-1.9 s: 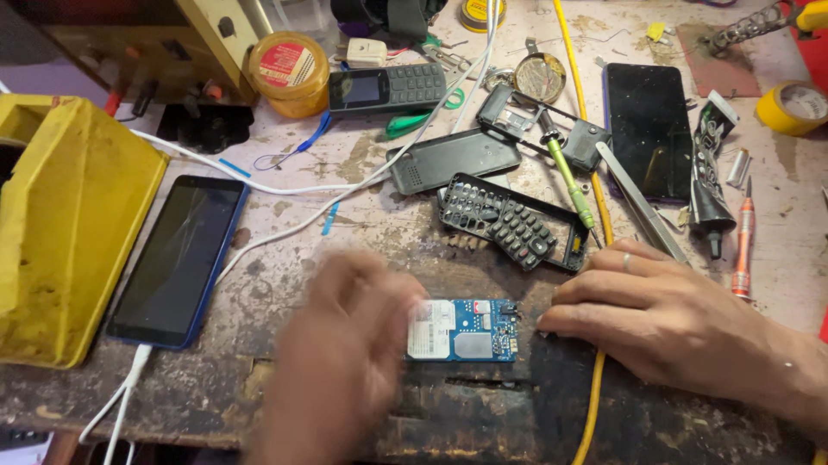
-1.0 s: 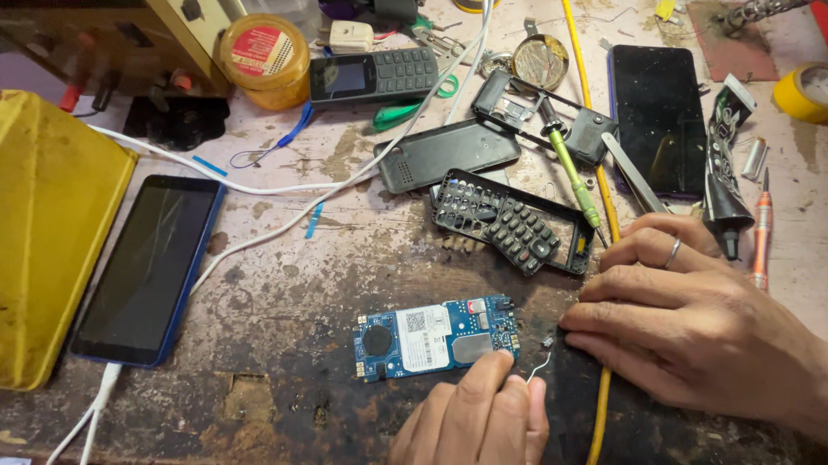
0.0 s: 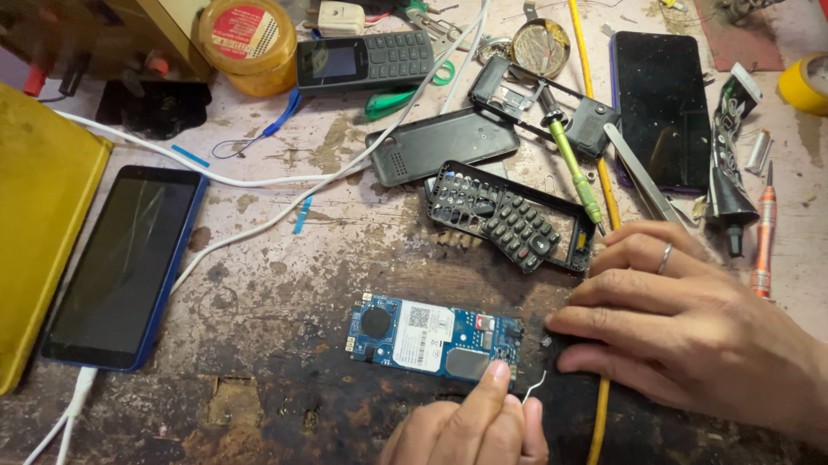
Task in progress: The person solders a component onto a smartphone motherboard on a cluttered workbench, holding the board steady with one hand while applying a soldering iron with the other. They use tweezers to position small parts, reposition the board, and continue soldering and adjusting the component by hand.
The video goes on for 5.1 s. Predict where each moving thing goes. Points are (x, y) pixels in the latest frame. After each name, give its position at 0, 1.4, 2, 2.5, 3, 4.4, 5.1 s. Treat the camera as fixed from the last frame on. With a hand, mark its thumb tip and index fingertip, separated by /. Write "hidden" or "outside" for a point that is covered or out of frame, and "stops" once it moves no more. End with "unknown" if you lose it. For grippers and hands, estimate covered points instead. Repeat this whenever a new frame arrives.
blue phone circuit board: (435, 340) (435, 341) (437, 340) (452, 347) (454, 349) (453, 348) (439, 340)
thin silver solder wire: (534, 386) (522, 397) (523, 399) (544, 408) (546, 409) (546, 407) (526, 399)
tiny dark electronic component: (546, 341) (515, 351) (521, 354) (516, 354) (514, 355) hidden hidden
left hand: (522, 396)/(508, 407) (513, 414)/(498, 428) (524, 408)/(501, 380) (541, 426)/(523, 393) (539, 427)/(521, 398) (535, 430)/(522, 414) (515, 405)/(506, 413)
right hand: (567, 361)/(560, 320) (550, 373)/(527, 345) (546, 374)/(530, 342) (548, 369)/(527, 343) (543, 365)/(525, 342) (551, 367)/(522, 342) (555, 376)/(518, 347)

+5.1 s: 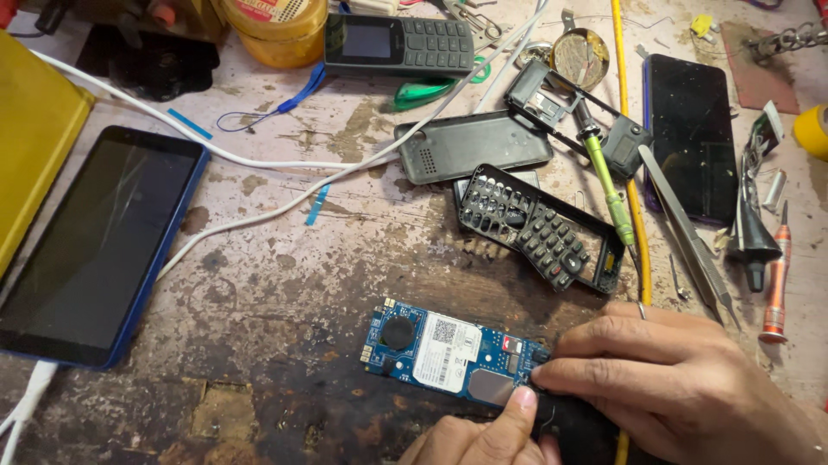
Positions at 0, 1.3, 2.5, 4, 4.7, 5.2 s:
left hand: (533, 428)/(524, 437) (537, 435)/(519, 460) stops

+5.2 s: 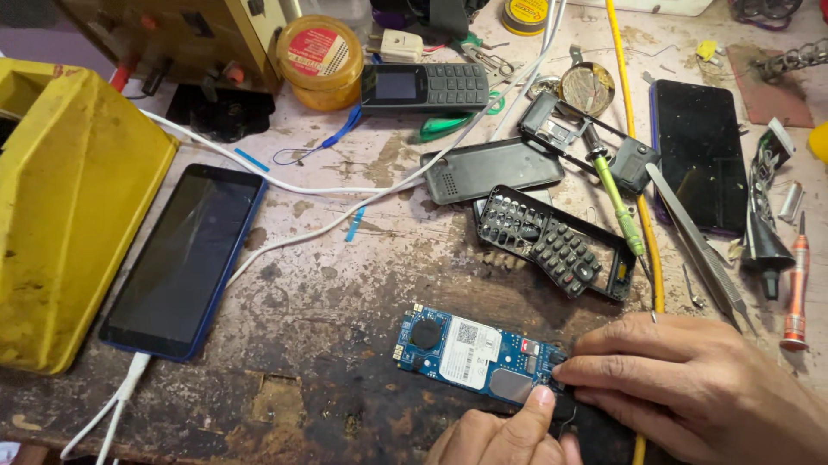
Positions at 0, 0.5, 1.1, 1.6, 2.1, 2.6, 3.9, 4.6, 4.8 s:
left hand: (562, 432)/(541, 450) (563, 433)/(548, 435) (562, 433)/(541, 454) (561, 438)/(537, 461) (563, 436)/(538, 454) (563, 437)/(538, 456) (562, 427)/(536, 453) (566, 433)/(548, 419) (561, 436)/(547, 434)
right hand: (594, 405)/(568, 372) (594, 404)/(568, 371) (593, 405)/(567, 372) (595, 405)/(570, 376) (592, 406)/(569, 375) (590, 404)/(569, 374) (628, 412)/(597, 371) (614, 404)/(646, 395) (609, 416)/(634, 399)

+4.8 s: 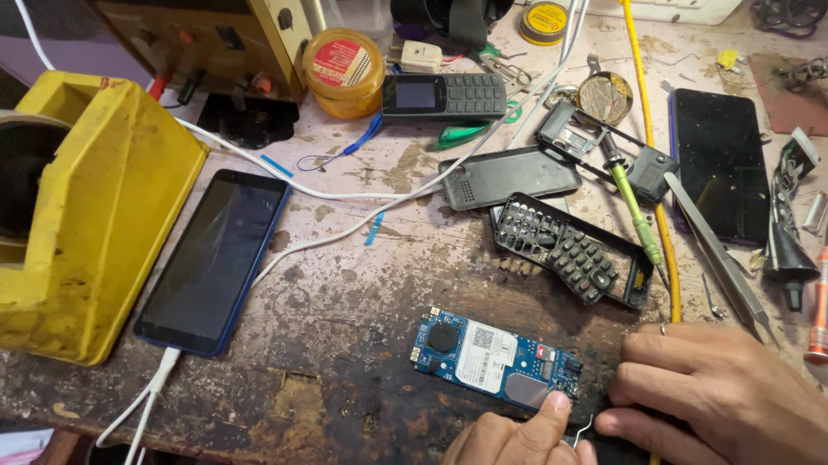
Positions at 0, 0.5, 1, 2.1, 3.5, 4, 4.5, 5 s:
left hand: (576, 442)/(562, 440) (581, 438)/(562, 406) (579, 438)/(566, 411) (579, 440)/(564, 440) (580, 440)/(558, 406) stops
right hand: (625, 424)/(650, 408) (622, 429)/(645, 409) (705, 433)/(650, 353) (620, 388)/(617, 368) (618, 386)/(614, 366) (619, 387)/(615, 367) (620, 388)/(615, 366) (657, 376)/(638, 351)

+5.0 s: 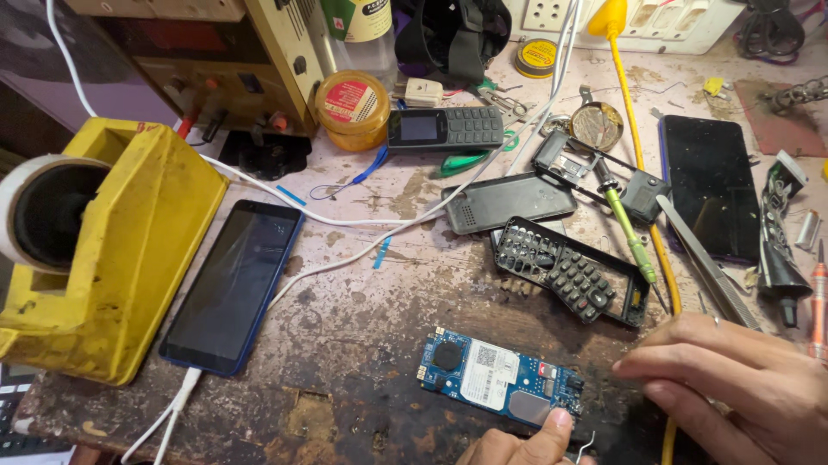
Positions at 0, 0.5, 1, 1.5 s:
right hand: (655, 392)/(636, 367) (625, 402)/(613, 372) (620, 407)/(603, 375) (667, 384)/(642, 351)

